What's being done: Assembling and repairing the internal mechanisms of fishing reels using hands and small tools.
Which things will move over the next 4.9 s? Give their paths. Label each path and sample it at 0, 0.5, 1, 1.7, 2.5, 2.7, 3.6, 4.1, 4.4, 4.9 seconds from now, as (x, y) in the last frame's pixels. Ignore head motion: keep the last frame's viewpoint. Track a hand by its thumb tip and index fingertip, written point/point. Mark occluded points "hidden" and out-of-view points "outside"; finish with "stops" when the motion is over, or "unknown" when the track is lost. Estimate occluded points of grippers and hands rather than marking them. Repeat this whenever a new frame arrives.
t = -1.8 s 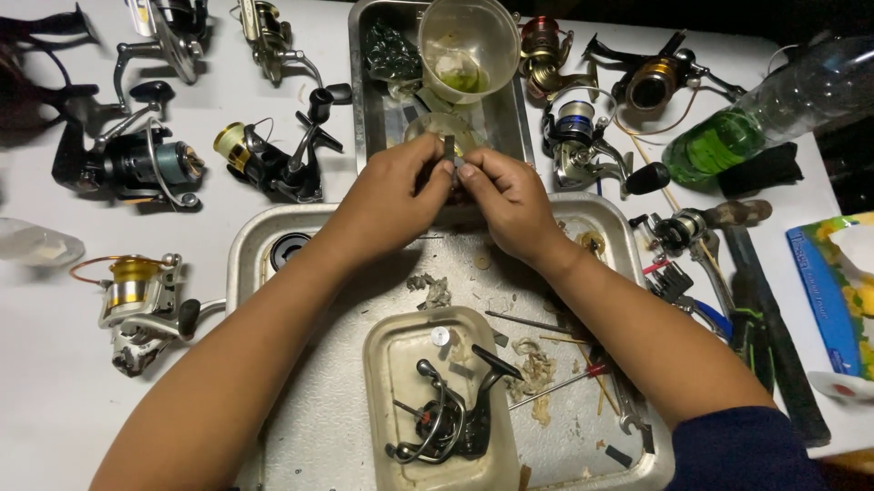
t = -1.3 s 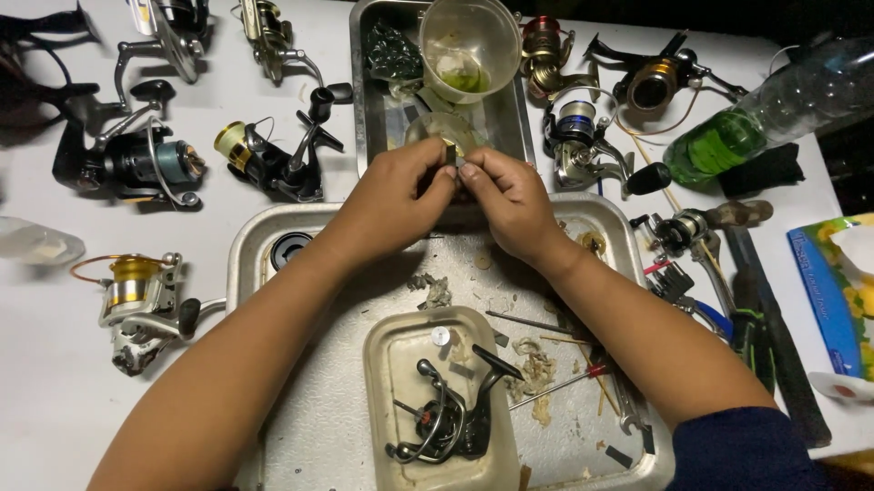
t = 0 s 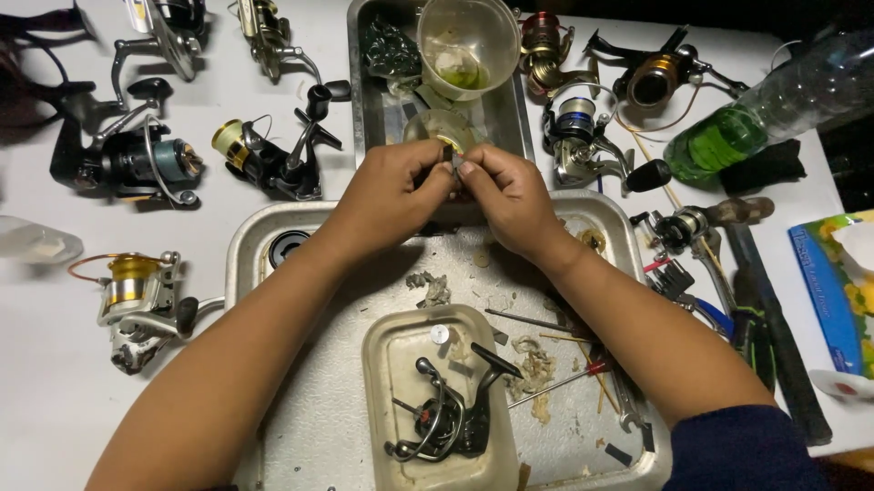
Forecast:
left hand: (448, 167)/(439, 188) (445, 166)/(449, 168) (447, 172)/(449, 171) (443, 167)/(445, 173) (446, 170)/(449, 173) (450, 175)/(449, 174) (449, 164)/(449, 167) (449, 160)/(456, 164) stops

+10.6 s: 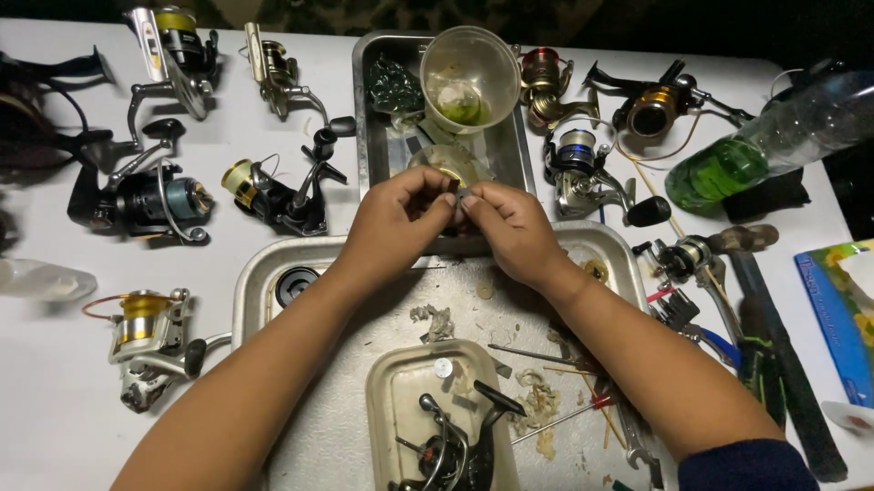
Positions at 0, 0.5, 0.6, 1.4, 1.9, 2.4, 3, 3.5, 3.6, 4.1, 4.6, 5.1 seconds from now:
right hand: (464, 195)/(468, 226) (467, 193)/(469, 225) (468, 194)/(470, 223) (469, 194)/(475, 229) (473, 193)/(469, 204) (472, 193)/(466, 202) (473, 194)/(466, 218) stops

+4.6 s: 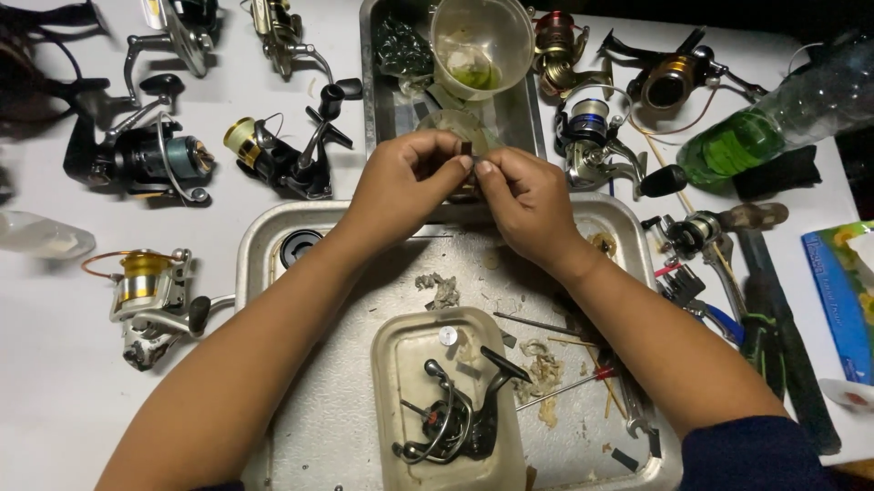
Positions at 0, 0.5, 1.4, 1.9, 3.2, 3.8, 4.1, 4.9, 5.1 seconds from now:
small dark sandpaper strip: (466, 149) (467, 149) (477, 155) (460, 130) (468, 141) (471, 150) (468, 141) (478, 142) (476, 142)
left hand: (466, 162)/(475, 157) (466, 161)/(478, 153) (470, 169)/(483, 151) (465, 139)/(467, 135) (464, 155)/(471, 151) (471, 162)/(477, 156) (468, 158)/(474, 165) stops
right hand: (487, 160)/(479, 185) (487, 158)/(478, 183) (487, 154)/(479, 178) (509, 136)/(497, 152) (482, 158)/(484, 187) (487, 157)/(476, 185) (480, 163)/(473, 192) (479, 159)/(475, 195) (483, 156)/(477, 190)

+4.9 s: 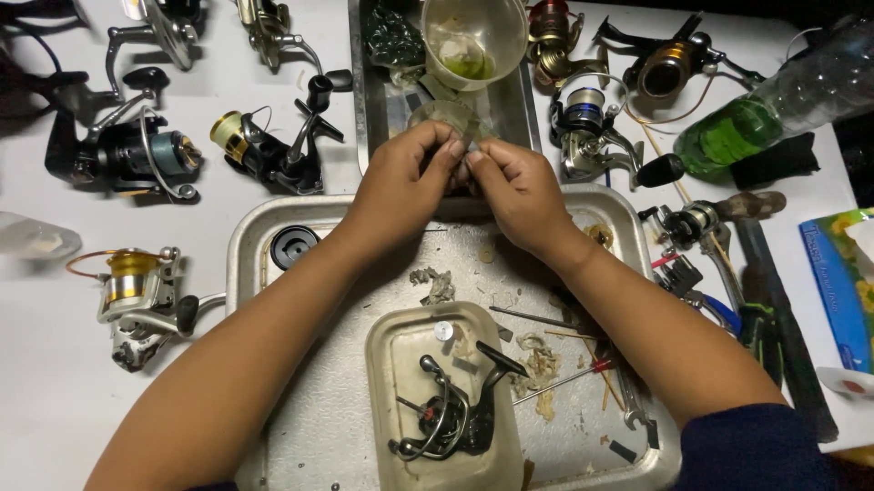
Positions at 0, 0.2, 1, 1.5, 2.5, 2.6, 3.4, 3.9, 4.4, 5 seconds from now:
left hand: (459, 144)/(467, 155) (461, 144)/(469, 155) (463, 153)/(470, 155) (460, 144)/(465, 156) (464, 142)/(467, 134) (466, 143)/(469, 143) (470, 149)/(475, 152) (461, 138)/(463, 141) (467, 152)/(475, 149) (466, 148)/(474, 144)
right hand: (471, 150)/(468, 187) (475, 147)/(469, 182) (472, 149)/(473, 188) (466, 157)/(477, 195) (479, 141)/(464, 167) (477, 144)/(465, 175) (475, 148)/(468, 182) (475, 145)/(469, 158) (473, 153)/(477, 185) (472, 150)/(467, 180)

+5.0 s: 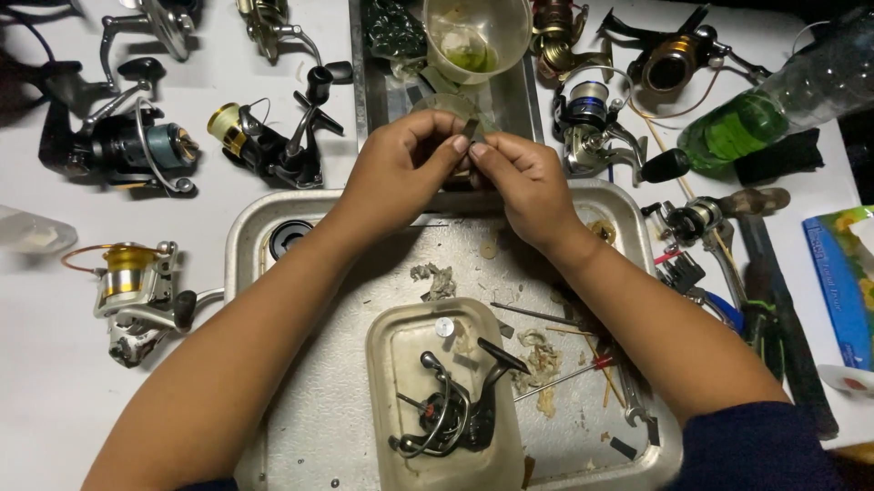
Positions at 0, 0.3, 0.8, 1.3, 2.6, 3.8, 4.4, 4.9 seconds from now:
left hand: (468, 142)/(477, 138) (464, 139)/(474, 136) (466, 141)/(475, 139) (467, 138)/(474, 143) (466, 137)/(474, 137) (466, 140)/(474, 135) (466, 131)/(470, 136) (456, 136)/(463, 125)
right hand: (475, 144)/(470, 175) (473, 145)/(470, 177) (475, 145)/(464, 172) (472, 145)/(466, 176) (472, 141)/(466, 173) (473, 138)/(467, 166) (470, 146)/(473, 172) (486, 134)/(481, 145)

